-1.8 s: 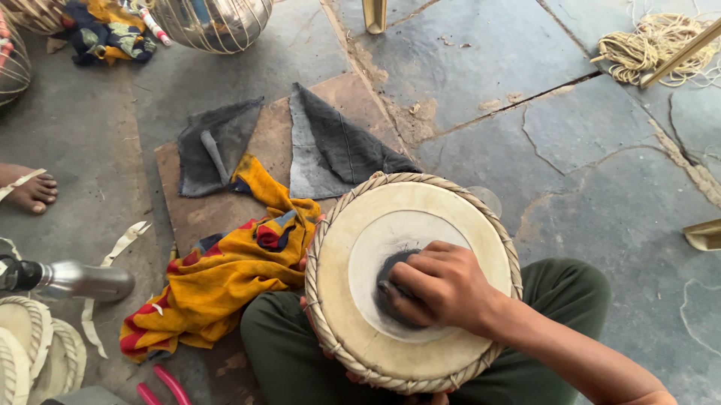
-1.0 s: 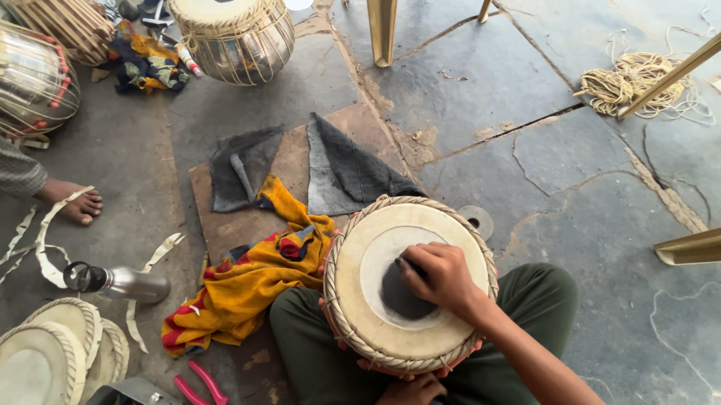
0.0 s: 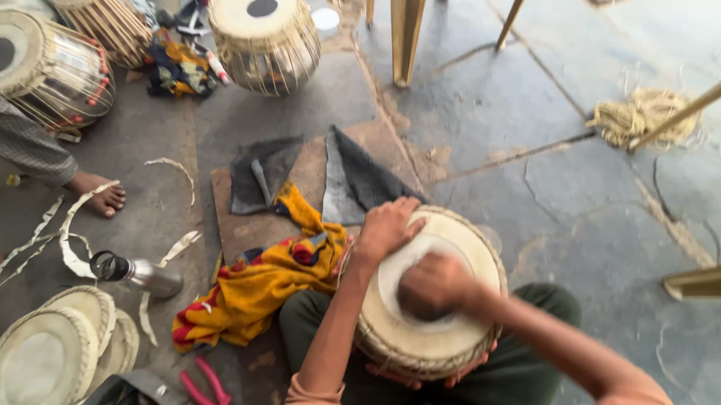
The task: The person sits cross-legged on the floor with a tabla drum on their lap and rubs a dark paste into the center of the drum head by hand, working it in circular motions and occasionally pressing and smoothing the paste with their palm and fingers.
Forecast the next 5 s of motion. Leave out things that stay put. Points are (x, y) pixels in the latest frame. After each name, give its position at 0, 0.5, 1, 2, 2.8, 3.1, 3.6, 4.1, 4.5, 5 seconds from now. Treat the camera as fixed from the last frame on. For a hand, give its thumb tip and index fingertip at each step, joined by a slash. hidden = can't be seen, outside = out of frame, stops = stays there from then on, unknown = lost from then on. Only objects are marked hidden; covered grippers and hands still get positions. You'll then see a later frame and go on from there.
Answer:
smooth black polishing stone: (406, 275) (407, 258) (407, 242) hidden (451, 227) (439, 266) (417, 319) hidden hidden hidden
left hand: (423, 221)/(413, 205) (423, 221)/(412, 205) (409, 231)/(416, 206) (426, 218)/(414, 206) (414, 240)/(405, 208) (439, 313)/(413, 261) (423, 317)/(422, 310) (401, 261)/(394, 256) (399, 251)/(392, 250) (433, 310)/(422, 308)
right hand: (405, 317)/(414, 308) (408, 285)/(419, 281) (400, 259)/(410, 256) (417, 278)/(420, 273) (438, 233)/(447, 233) (431, 268)/(430, 261) (438, 281)/(441, 252) (426, 279)/(424, 257) (460, 265)/(455, 252) (456, 264)/(452, 252)

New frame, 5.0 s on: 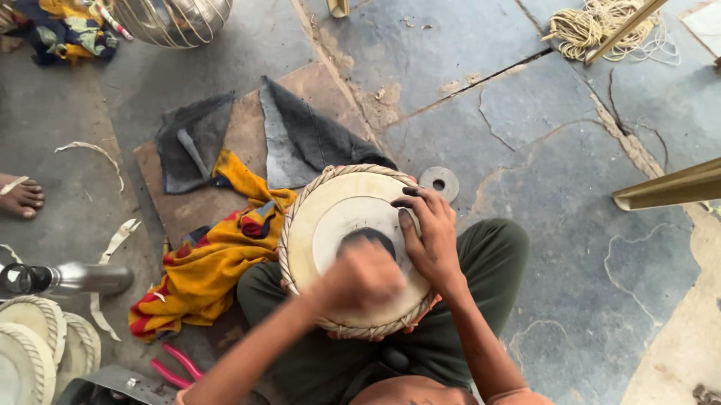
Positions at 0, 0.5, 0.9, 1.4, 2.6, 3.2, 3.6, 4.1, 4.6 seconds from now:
tabla drum with braided rim and black center: (362, 251) (364, 250) (366, 250) (364, 251) (344, 244) (332, 241) (331, 237) (336, 236) (340, 242)
left hand: (385, 265)/(373, 265) (404, 282)/(389, 280) (404, 299)/(391, 297) (395, 293)/(387, 291) (383, 277)/(376, 272) (312, 190)/(308, 199) (335, 212)/(329, 213) (356, 218)/(351, 225) (353, 216)/(353, 218)
right hand: (403, 215)/(398, 203) (400, 216)/(395, 204) (404, 216)/(398, 202) (409, 215)/(403, 202) (411, 262)/(405, 238) (395, 253)/(396, 226) (392, 249)/(391, 227) (400, 252)/(398, 231) (405, 263)/(400, 241)

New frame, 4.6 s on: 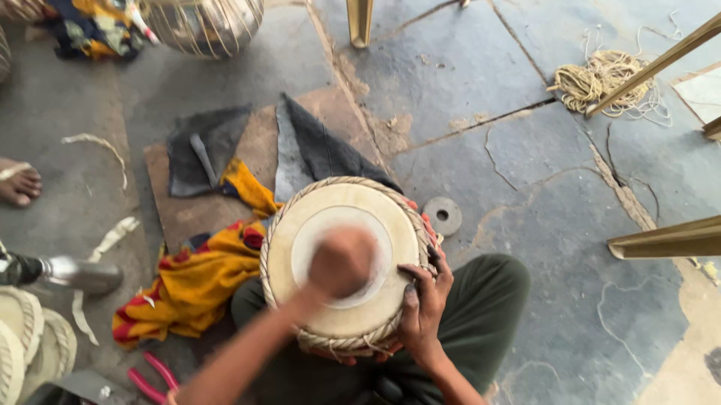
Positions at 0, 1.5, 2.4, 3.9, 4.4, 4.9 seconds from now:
tabla drum with braided rim and black center: (346, 262) (341, 260) (347, 257) (355, 263) (369, 268) (371, 269)
smooth black polishing stone: hidden hidden hidden hidden (385, 298) (365, 300)
left hand: (362, 237)/(361, 239) (349, 232)/(347, 231) (369, 236)/(365, 241) (364, 239)/(356, 216) (404, 292)/(394, 298) (327, 329)/(308, 296)
right hand: (409, 289)/(405, 267) (403, 281)/(401, 262) (414, 287)/(408, 270) (429, 291)/(420, 274) (433, 301)/(440, 283) (354, 298)/(358, 264)

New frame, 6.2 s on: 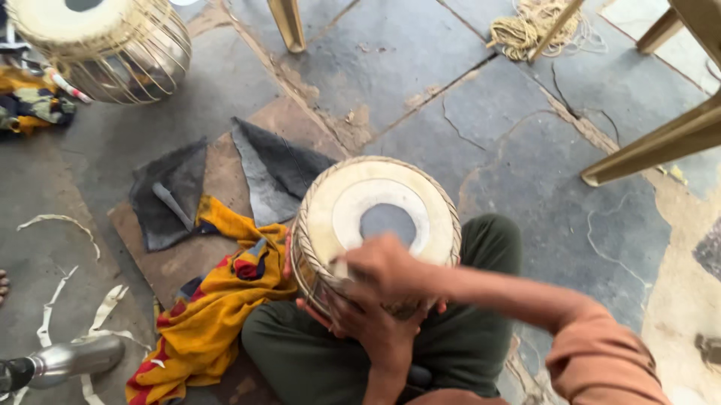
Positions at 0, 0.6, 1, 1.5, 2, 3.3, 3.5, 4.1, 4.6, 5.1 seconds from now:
tabla drum with braided rim and black center: (380, 232) (378, 236) (379, 234) (375, 247) (375, 242) (372, 236) (384, 234) (380, 251) (382, 231) (374, 247)
smooth black polishing stone: hidden hidden (362, 303) hidden hidden hidden hidden (374, 161) (375, 308) (384, 173)
left hand: (425, 303)/(342, 289) (429, 306)/(345, 292) (431, 314)/(354, 289) (426, 314)/(356, 294) (425, 318)/(347, 297) (423, 314)/(339, 298) (424, 316)/(358, 280) (434, 322)/(355, 304) (433, 308)/(357, 295) (415, 321)/(340, 292)
right hand: (354, 245)/(348, 239) (359, 233)/(351, 213) (367, 257)/(351, 240) (372, 196)/(367, 185) (361, 229)/(343, 225) (357, 208)/(350, 203) (352, 251)/(346, 247) (359, 198)/(362, 195) (375, 272)/(370, 265) (371, 207)/(367, 193)

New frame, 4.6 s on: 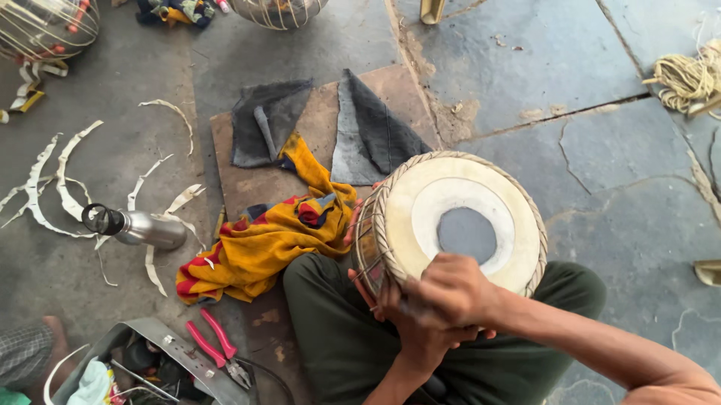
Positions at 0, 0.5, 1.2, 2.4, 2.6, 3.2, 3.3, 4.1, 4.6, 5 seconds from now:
tabla drum with braided rim and black center: (460, 233) (447, 245) (447, 246) (450, 243) (443, 252) (435, 259) (433, 261) (418, 258) (410, 257) (421, 258)
smooth black polishing stone: (419, 301) (485, 177) (465, 170) hidden hidden (440, 274) (441, 276) (413, 254) (398, 242) (392, 266)
left hand: (479, 328)/(410, 282) (457, 332)/(396, 272) (449, 328)/(391, 270) (463, 331)/(399, 273) (457, 337)/(391, 283) (445, 309)/(405, 273) (442, 299)/(412, 264) (453, 251)/(445, 253) (407, 234)/(398, 229) (407, 268)/(403, 259)
right hand: (433, 268)/(432, 259) (456, 204)/(458, 190) (453, 178)/(458, 170) (429, 229)/(428, 217) (428, 203)/(430, 199) (452, 236)/(419, 220) (481, 251)/(441, 229) (501, 275)/(496, 254) (496, 272)/(486, 253) (510, 277)/(499, 258)

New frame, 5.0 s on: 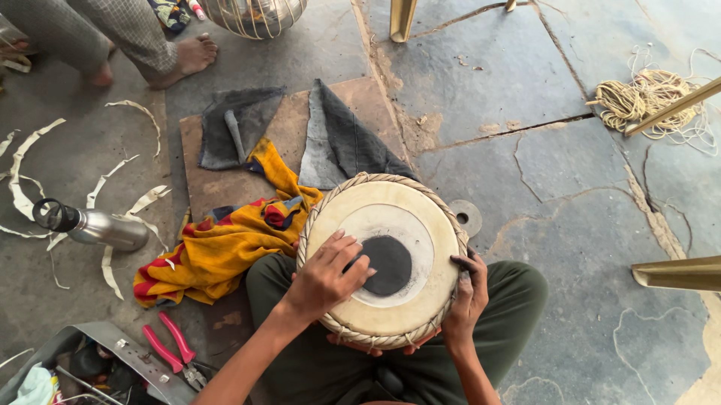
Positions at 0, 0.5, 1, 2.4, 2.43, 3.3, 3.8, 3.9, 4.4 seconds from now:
tabla drum with braided rim and black center: (383, 260) (383, 261) (382, 260) (362, 251) (361, 252) (361, 247) (370, 253) (373, 255) (367, 251)
smooth black polishing stone: (353, 266) (375, 259) (361, 180) hidden hidden hidden hidden hidden hidden
left hand: (368, 268)/(363, 258) (389, 239)/(374, 249) (314, 128)/(341, 159) (411, 294)/(400, 293) (403, 280)/(393, 279) (387, 274)/(378, 273) (367, 215)/(358, 216) (371, 218)/(362, 219) (398, 288)/(389, 289)
right hand: (465, 277)/(455, 259) (467, 280)/(456, 262) (466, 278)/(455, 260) (432, 267)/(429, 250) (434, 269)/(430, 250) (422, 271)/(422, 249) (434, 275)/(433, 254) (438, 281)/(438, 260) (430, 285)/(431, 262)

